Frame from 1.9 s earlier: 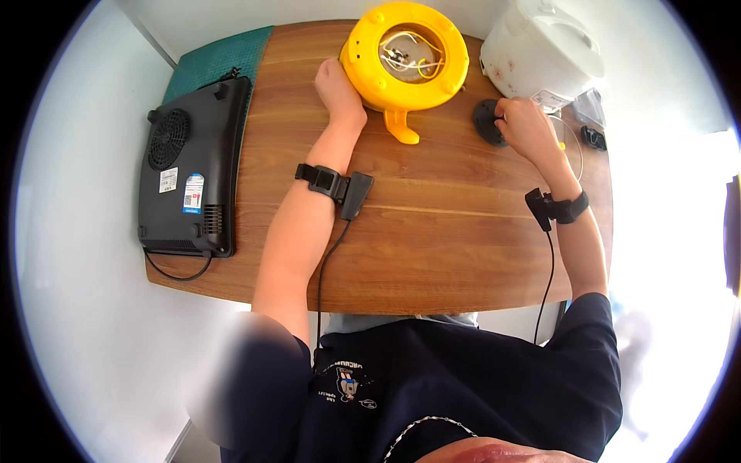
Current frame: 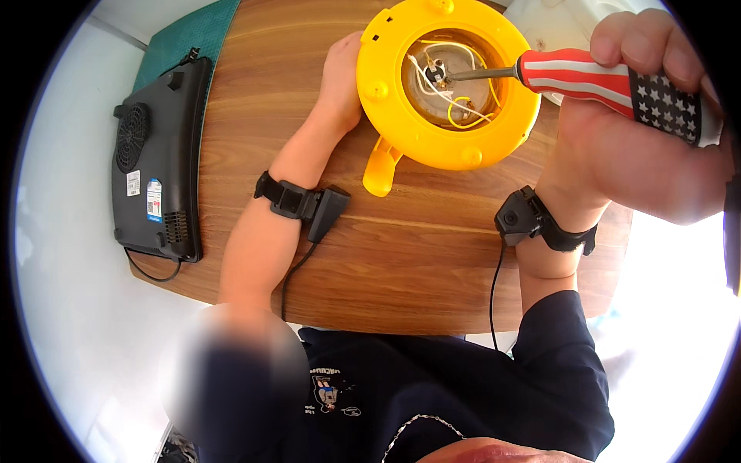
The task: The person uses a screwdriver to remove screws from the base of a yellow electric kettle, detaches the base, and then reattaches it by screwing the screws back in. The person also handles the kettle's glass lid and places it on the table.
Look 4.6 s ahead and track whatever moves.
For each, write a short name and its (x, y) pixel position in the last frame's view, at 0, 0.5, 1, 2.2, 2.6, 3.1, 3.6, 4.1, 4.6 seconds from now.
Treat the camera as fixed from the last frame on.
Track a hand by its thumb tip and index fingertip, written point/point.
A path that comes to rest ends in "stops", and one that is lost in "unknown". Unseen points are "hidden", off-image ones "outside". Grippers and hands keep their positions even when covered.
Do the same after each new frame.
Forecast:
screwdriver with stars-and-stripes handle: hidden hidden (522, 27) (498, 19) (513, 17) (507, 20) (500, 24) (506, 32) (499, 28)
left hand: (373, 39)/(388, 52) (388, 32)/(404, 33) (378, 39)/(394, 48) stops

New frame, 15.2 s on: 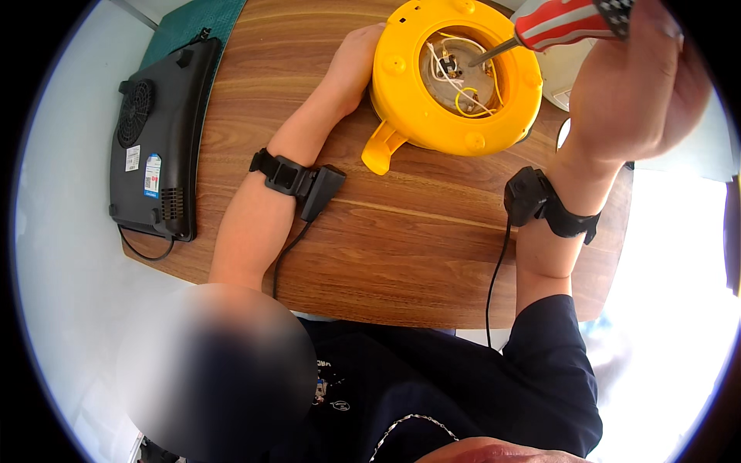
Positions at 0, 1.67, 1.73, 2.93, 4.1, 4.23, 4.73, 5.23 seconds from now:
screwdriver with stars-and-stripes handle: (560, 23) (520, 16) (521, 17) (506, 17) (565, 41) (572, 52) (546, 34) (557, 32)

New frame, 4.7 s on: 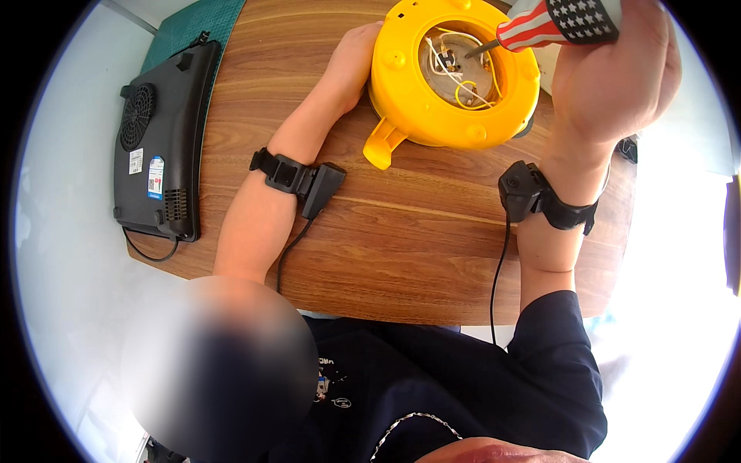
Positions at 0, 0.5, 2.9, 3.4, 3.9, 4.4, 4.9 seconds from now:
screwdriver with stars-and-stripes handle: (538, 27) (550, 24) (523, 16) (524, 18) (527, 18) (522, 16) (514, 17)

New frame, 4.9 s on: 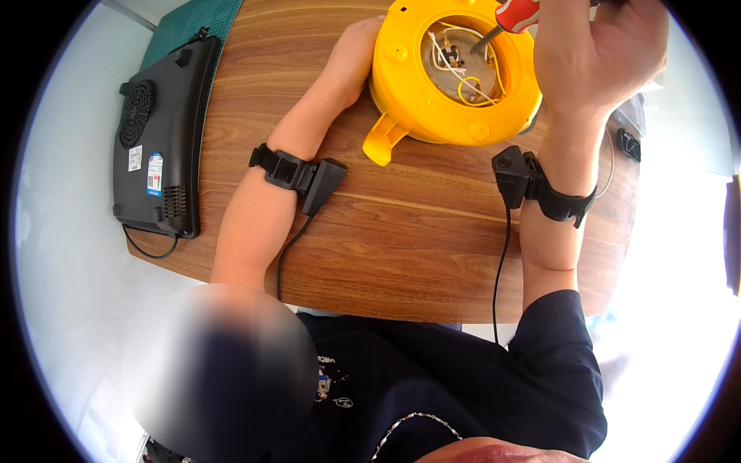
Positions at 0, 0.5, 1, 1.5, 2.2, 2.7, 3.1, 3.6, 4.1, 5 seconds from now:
screwdriver with stars-and-stripes handle: (521, 12) (519, 12) (516, 13) (516, 14) (583, 41) (567, 40) (552, 40) (552, 50) (574, 59) (573, 61)

